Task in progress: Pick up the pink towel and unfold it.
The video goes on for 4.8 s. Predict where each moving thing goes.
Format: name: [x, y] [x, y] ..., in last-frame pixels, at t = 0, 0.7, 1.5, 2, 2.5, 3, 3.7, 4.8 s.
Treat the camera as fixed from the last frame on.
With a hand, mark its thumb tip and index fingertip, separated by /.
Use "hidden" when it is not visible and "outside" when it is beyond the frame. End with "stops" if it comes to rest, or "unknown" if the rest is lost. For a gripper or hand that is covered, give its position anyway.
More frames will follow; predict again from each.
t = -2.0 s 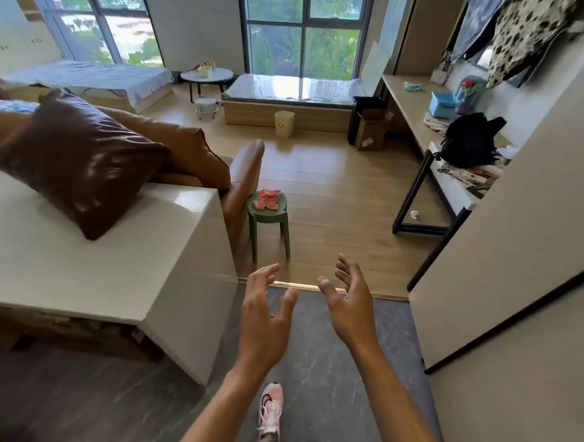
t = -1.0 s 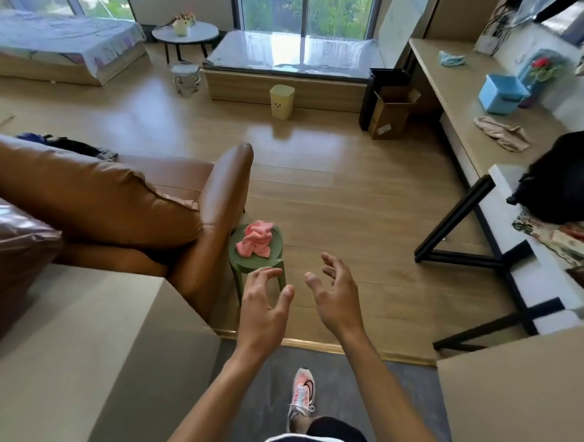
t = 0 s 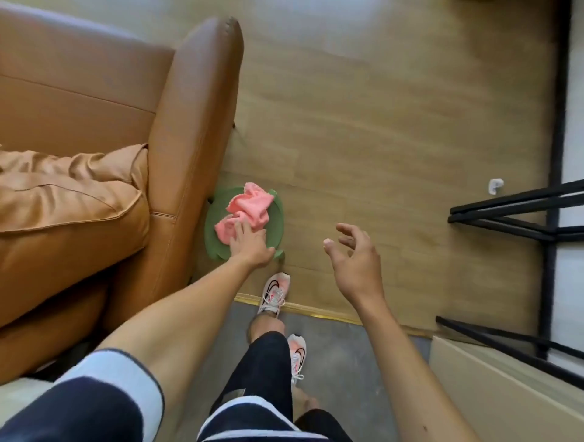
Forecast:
pink towel: [245, 210] [266, 210] [527, 43] outside outside outside outside outside
left hand: [274, 247]/[265, 235] [279, 222]/[266, 210] outside outside outside outside outside outside
right hand: [328, 239]/[335, 225] [384, 215]/[392, 199] outside outside outside outside outside outside

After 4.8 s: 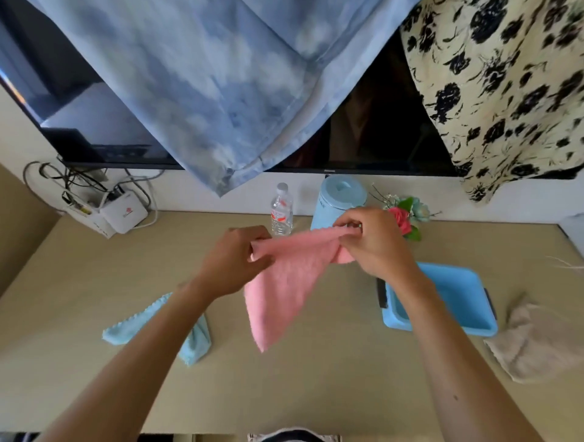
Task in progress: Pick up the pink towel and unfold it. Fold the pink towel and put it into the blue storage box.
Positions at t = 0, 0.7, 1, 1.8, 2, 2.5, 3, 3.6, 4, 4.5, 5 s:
pink towel: [287, 276] [292, 258] [295, 245] [289, 339] [288, 338] [286, 332] [287, 331] [289, 341] [287, 342] [290, 335] [290, 334]
left hand: [271, 259]/[270, 250] [235, 225]/[236, 223] [232, 218]/[239, 214] [240, 355]/[245, 354] [242, 337]/[246, 335] [242, 314]/[244, 310] [277, 349]/[271, 324] [266, 363]/[280, 351] [276, 410]/[281, 375] [281, 367]/[281, 364] [274, 332]/[270, 342]
right hand: [346, 235]/[333, 227] [344, 230]/[351, 228] [361, 221]/[354, 219] [340, 358]/[335, 352] [340, 335]/[335, 339] [335, 311]/[332, 315] [320, 349]/[314, 329] [318, 390]/[301, 369] [325, 379]/[310, 373] [301, 372]/[303, 363] [309, 327]/[319, 337]

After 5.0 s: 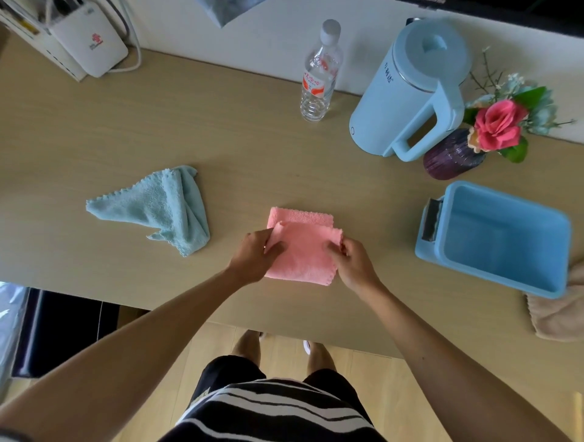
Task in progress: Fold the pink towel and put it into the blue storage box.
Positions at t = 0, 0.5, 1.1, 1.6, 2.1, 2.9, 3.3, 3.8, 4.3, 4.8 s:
pink towel: [302, 247] [301, 238] [301, 238] [301, 243] [304, 252] [483, 237] outside [538, 249] [514, 250] [496, 248]
left hand: [283, 242]/[276, 252] [281, 221]/[274, 217] [291, 257]/[297, 224] [293, 250]/[294, 215] [302, 246]/[298, 239] [441, 223]/[430, 181] [516, 250]/[528, 206] [490, 259]/[492, 218] [474, 266]/[480, 227] [463, 263]/[466, 223]
right hand: [325, 244]/[336, 257] [327, 224]/[329, 229] [301, 247]/[314, 240] [304, 263]/[316, 253] [327, 273]/[341, 255] [470, 260]/[504, 226] [563, 271]/[558, 232] [534, 255]/[529, 228] [512, 251]/[508, 237] [491, 247]/[486, 228]

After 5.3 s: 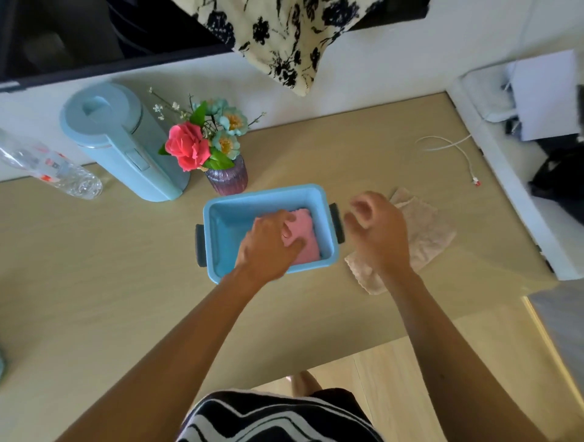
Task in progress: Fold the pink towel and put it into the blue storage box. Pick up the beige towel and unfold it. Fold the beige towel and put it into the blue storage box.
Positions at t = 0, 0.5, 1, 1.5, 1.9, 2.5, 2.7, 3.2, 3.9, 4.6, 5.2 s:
beige towel: [417, 234] [405, 236] [402, 235] [249, 232] [108, 236] [38, 255] [52, 235] [94, 300] [128, 319] [139, 310] [144, 301]
left hand: [305, 238]/[296, 220] [322, 253]/[320, 238] [337, 224]/[336, 199] [149, 195]/[140, 179] outside outside outside outside [24, 335]/[32, 329] [41, 305]/[48, 301] [103, 336]/[85, 313]
right hand: [348, 213]/[351, 206] [359, 275]/[364, 272] [428, 192]/[429, 201] [132, 176]/[119, 182] [33, 227]/outside [37, 222]/[35, 222] [27, 206]/[31, 202] [119, 339]/[116, 340] [142, 293]/[143, 298] [160, 272]/[161, 279] [151, 314]/[148, 290]

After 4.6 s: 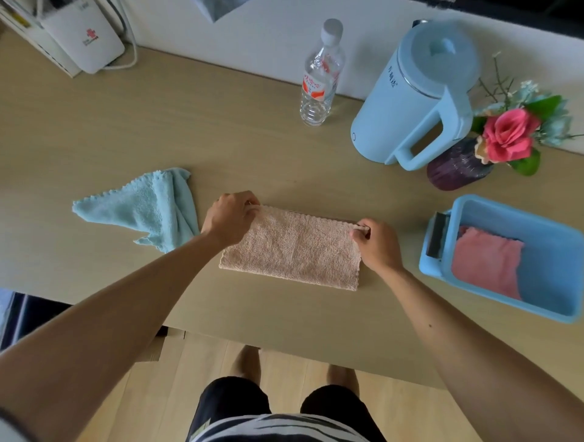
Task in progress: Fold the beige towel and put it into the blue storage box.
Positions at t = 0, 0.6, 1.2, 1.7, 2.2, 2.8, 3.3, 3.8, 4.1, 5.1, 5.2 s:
beige towel: [294, 247] [298, 241] [298, 258] [297, 252] [298, 250] [299, 240] [303, 240] [305, 241] [305, 249] outside [581, 254]
left hand: [255, 208]/[258, 207] [287, 262]/[276, 232] [279, 265]/[290, 256] [260, 327]/[277, 286] [278, 269]/[263, 276] [275, 234]/[266, 216] [292, 256]/[298, 223] [297, 245]/[293, 207] [292, 239]/[291, 236] [547, 243]/[574, 201] [545, 254]/[566, 222]
right hand: [355, 231]/[356, 238] [329, 264]/[334, 240] [309, 325]/[296, 296] [305, 303]/[308, 300] [309, 287]/[316, 270] [324, 225]/[329, 233] [303, 254]/[314, 237] [310, 266]/[313, 239] [322, 271]/[332, 240] outside outside

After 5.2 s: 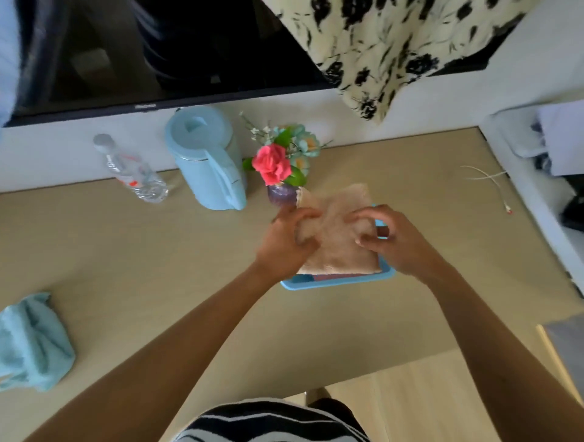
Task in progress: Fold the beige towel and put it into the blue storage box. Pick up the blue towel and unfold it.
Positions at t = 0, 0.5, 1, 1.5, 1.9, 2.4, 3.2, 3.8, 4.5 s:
beige towel: [337, 231] [340, 249] [339, 252] [336, 255] stops
light blue towel: [33, 344] [33, 344] [33, 344] [33, 344] [33, 344] [33, 344] [55, 324] [110, 309] [141, 334]
left hand: [316, 242]/[320, 212] [329, 268]/[325, 236] [326, 262]/[326, 236] [327, 272]/[327, 239] [321, 254]/[312, 228] [170, 295]/[164, 280] [74, 374]/[59, 359] outside outside
right hand: [357, 240]/[346, 220] [363, 252]/[355, 211] [359, 250]/[350, 233] [351, 256]/[342, 236] [341, 241]/[347, 220] [212, 274]/[222, 239] [79, 348]/[87, 310] outside/[13, 326] outside

